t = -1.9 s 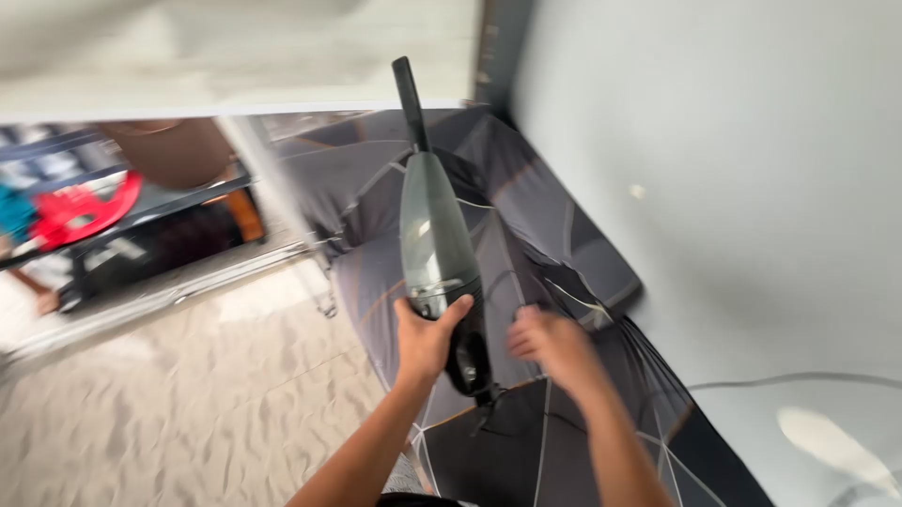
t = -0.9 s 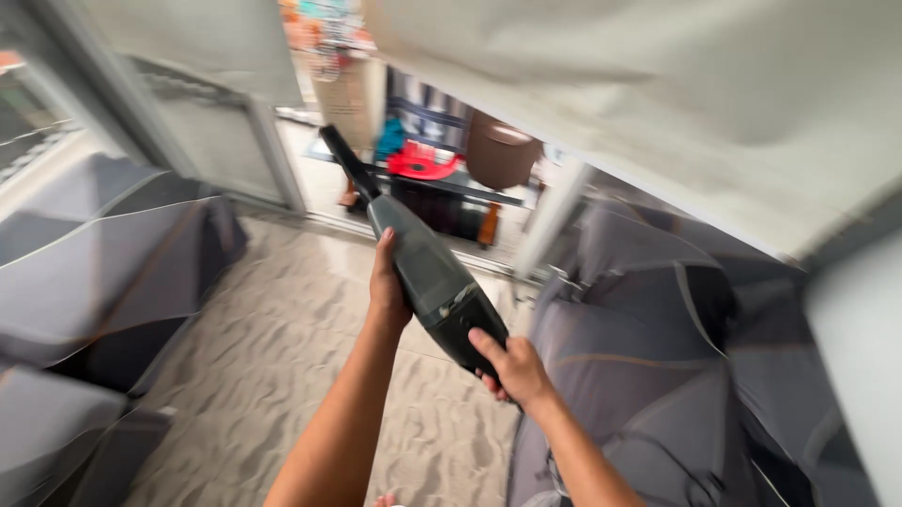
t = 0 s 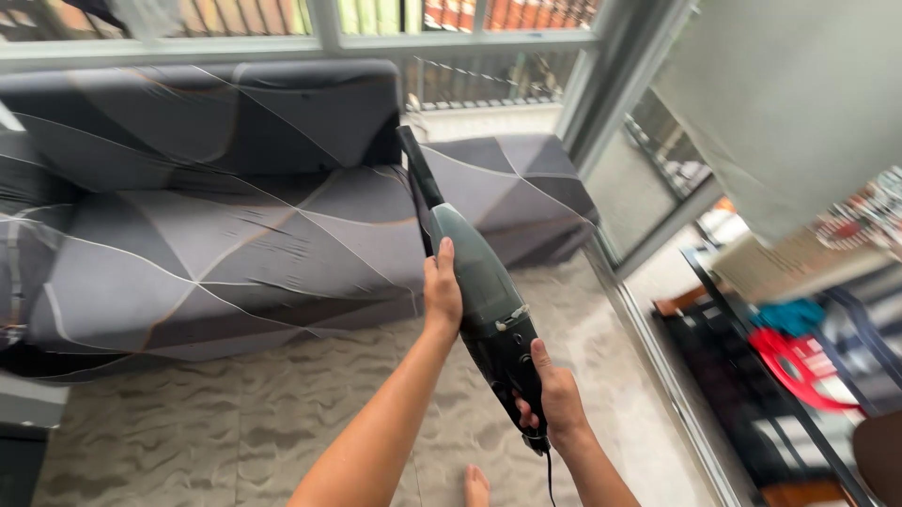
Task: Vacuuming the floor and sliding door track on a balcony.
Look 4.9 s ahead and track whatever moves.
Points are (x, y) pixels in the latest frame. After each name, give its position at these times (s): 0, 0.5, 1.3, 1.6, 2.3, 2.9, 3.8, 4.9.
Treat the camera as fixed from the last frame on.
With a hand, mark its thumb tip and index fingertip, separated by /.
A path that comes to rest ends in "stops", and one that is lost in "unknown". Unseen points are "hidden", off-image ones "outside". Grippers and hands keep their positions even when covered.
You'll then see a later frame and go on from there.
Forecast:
black handheld vacuum cleaner: (498, 335) (440, 202) (293, 67) (358, 88) (495, 131) (505, 132) hidden hidden
translucent gray dust cup with nozzle: (469, 265) (429, 119) outside (338, 38) (493, 109) (504, 112) hidden hidden
gray geometric-patterned sofa: (211, 225) (211, 225) (211, 225) (211, 225) (211, 225) (211, 225) (259, 226) (256, 189)
left hand: (443, 241)/(456, 253) (390, 188)/(447, 199) (250, 60)/(291, 66) (318, 107)/(331, 128) (460, 131)/(450, 135) (430, 142)/(421, 150) (361, 282)/(355, 294) (109, 332)/(110, 343)
right hand: (537, 337)/(519, 386) (478, 212)/(447, 249) (322, 68)/(309, 104) (378, 88)/(368, 122) (489, 138)/(490, 159) (499, 138)/(510, 135) (368, 78)/(385, 83) (156, 228)/(162, 225)

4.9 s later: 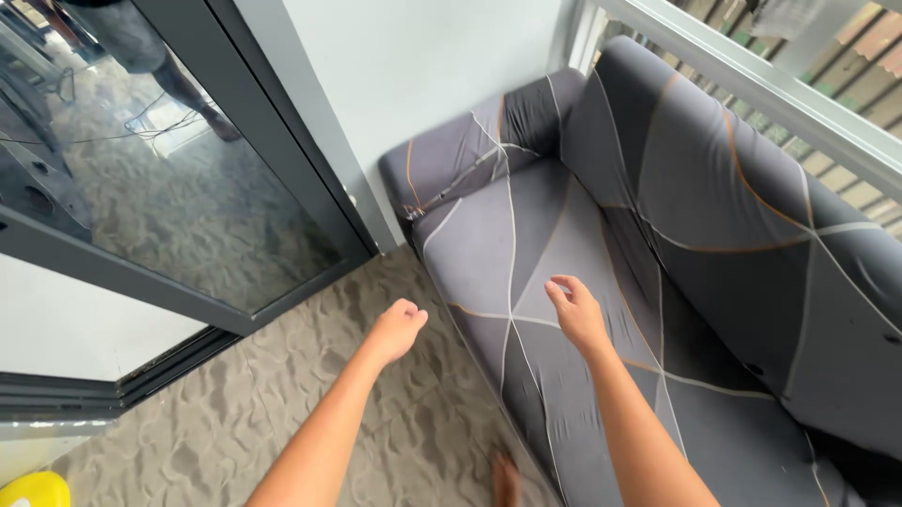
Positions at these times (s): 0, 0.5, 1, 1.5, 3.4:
gray geometric-patterned sofa: (655, 296) (655, 296) (655, 296) (646, 292) (575, 358)
left hand: (423, 312)/(415, 312) (382, 250)/(373, 239) (410, 189)/(385, 174) (420, 194)/(394, 186) unknown
right hand: (548, 285)/(553, 278) (500, 253)/(516, 240) (476, 238)/(487, 235) (480, 220)/(488, 222) (630, 174)/(646, 194)

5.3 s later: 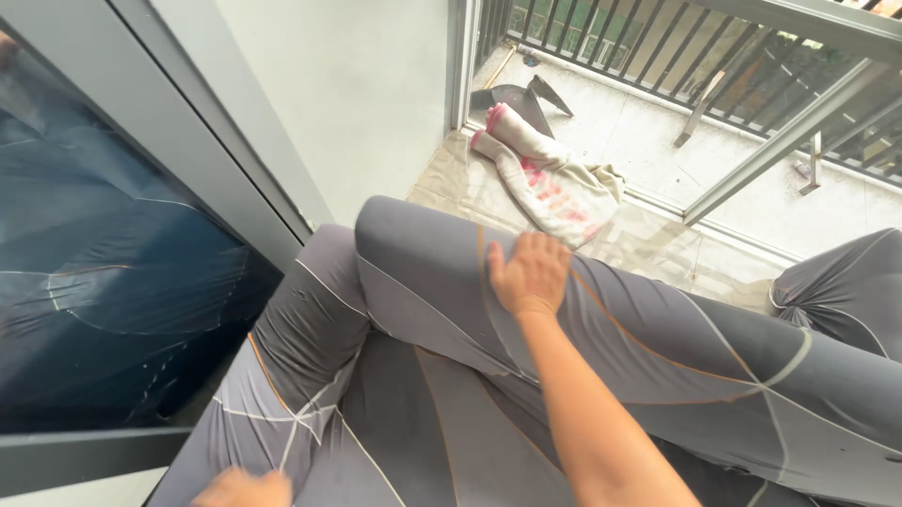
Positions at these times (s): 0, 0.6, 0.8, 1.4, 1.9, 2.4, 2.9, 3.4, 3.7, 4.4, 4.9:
translucent gray dust cup with nozzle: hidden outside outside outside outside outside outside outside outside outside (732, 217)
gray geometric-patterned sofa: (592, 415) (824, 370) stops
left hand: (290, 473)/(272, 476) (526, 429)/(512, 421) (623, 466)/(606, 461) outside outside outside outside outside outside outside (869, 235)/(852, 248)
right hand: (492, 246)/(522, 246) (756, 452)/(723, 429) outside outside outside outside outside outside outside outside outside

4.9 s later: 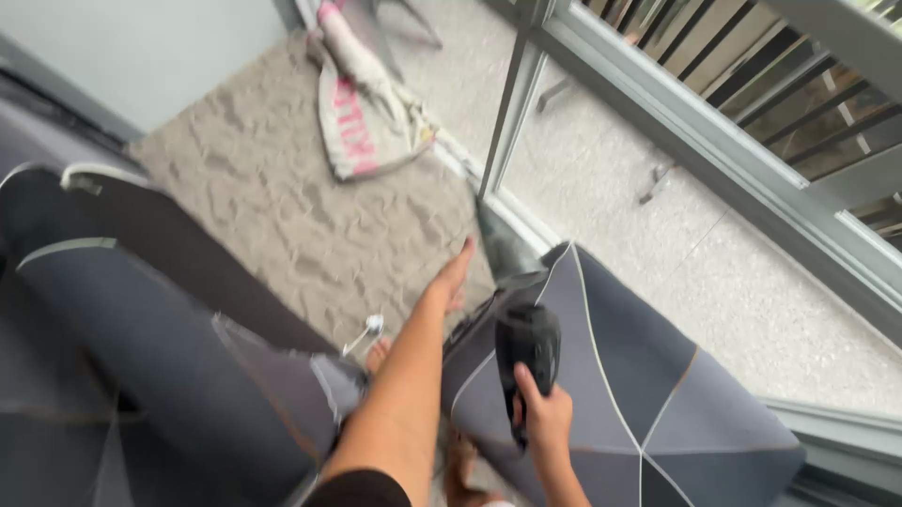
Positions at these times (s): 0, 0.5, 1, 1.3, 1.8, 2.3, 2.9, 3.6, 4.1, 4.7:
black handheld vacuum cleaner: (527, 345) (535, 380) (532, 372) (466, 315) (367, 228) (420, 212) (457, 234) (410, 215) (376, 168) (348, 116)
translucent gray dust cup with nozzle: (505, 246) (505, 246) (505, 246) (505, 246) (505, 246) (505, 246) (439, 180) (370, 37) (315, 9) (329, 50)
left hand: (467, 239)/(471, 250) (365, 346)/(356, 357) (396, 334)/(387, 332) (422, 298)/(419, 310) (326, 242)/(327, 252) (391, 228)/(395, 236) (437, 189)/(439, 205) (360, 63)/(397, 64) (314, 28)/(343, 35) (342, 34)/(336, 55)
right hand: (516, 372)/(517, 394) (531, 393)/(535, 421) (527, 392)/(535, 417) (464, 329)/(466, 354) (367, 237)/(370, 258) (415, 217)/(411, 235) (452, 235)/(447, 248) (411, 227)/(415, 228) (369, 179)/(375, 192) (351, 152)/(358, 165)

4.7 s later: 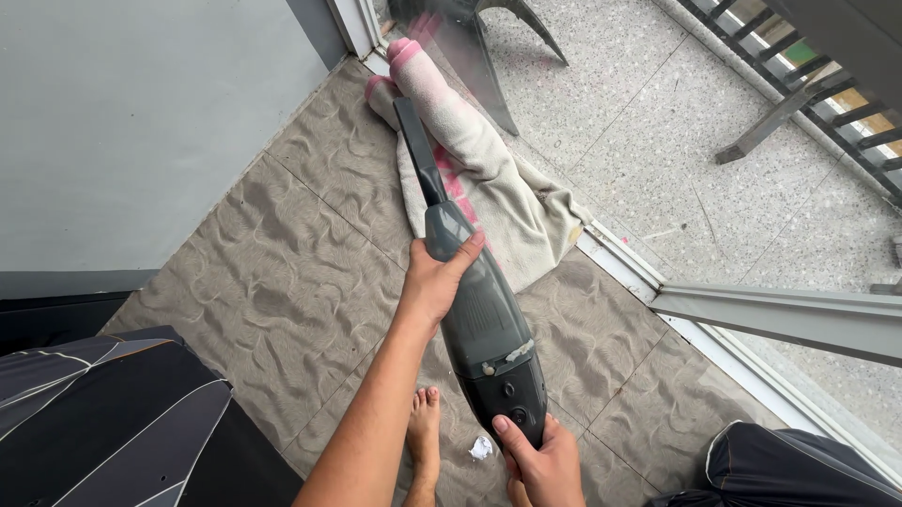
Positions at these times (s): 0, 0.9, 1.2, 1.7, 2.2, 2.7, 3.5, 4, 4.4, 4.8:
black handheld vacuum cleaner: (500, 380) (524, 373) (554, 371) (559, 392) (532, 360) (497, 379) (471, 393) (467, 359) (407, 250) (394, 214)
translucent gray dust cup with nozzle: (472, 293) (513, 282) (545, 268) (524, 304) (481, 319) (368, 427) (347, 342) (360, 286) (312, 182) (316, 185)
white and pink blanket: (486, 176) (486, 176) (486, 176) (339, 210) hidden outside outside stops
left hand: (477, 237)/(449, 239) (462, 279)/(478, 300) (412, 263)/(370, 283) (291, 230)/(306, 227) unknown
right hand: (500, 421)/(510, 438) (547, 393)/(525, 432) (583, 396)/(564, 414) (590, 410)/(554, 444) (562, 388)/(547, 420) (526, 392)/(526, 446) (511, 409)/(520, 431) (493, 382)/(509, 381) (417, 256)/(433, 287) (400, 206)/(426, 230)

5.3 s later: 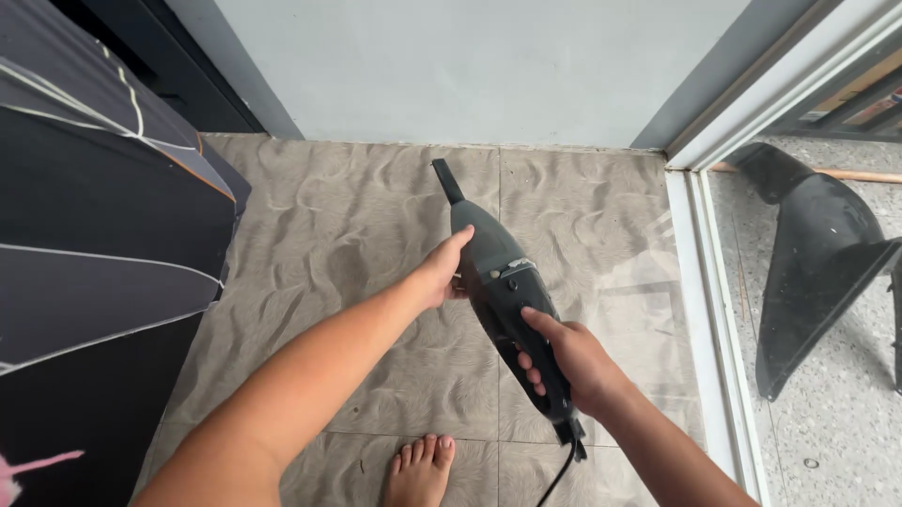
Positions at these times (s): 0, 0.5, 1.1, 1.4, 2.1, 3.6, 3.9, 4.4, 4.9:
black handheld vacuum cleaner: (509, 286) (528, 299) (527, 292) (543, 331) (450, 304) (332, 280) (339, 283) (501, 278) (609, 272)
translucent gray dust cup with nozzle: (482, 235) (514, 251) (508, 245) (524, 282) (431, 263) (309, 246) (319, 249) (485, 238) (613, 231)
left hand: (471, 226)/(485, 249) (496, 240)/(516, 266) (490, 235)/(507, 254) (510, 273)/(523, 293) (413, 256)/(437, 267) (291, 280)/(317, 272) (299, 280)/(315, 266) (457, 259)/(472, 247) (564, 257)/(579, 262)
right hand: (525, 312)/(522, 352) (537, 336)/(519, 360) (536, 329)/(520, 355) (560, 380)/(544, 408) (457, 340)/(446, 367) (334, 300)/(327, 326) (350, 298)/(344, 323) (516, 295)/(503, 320) (610, 295)/(588, 310)

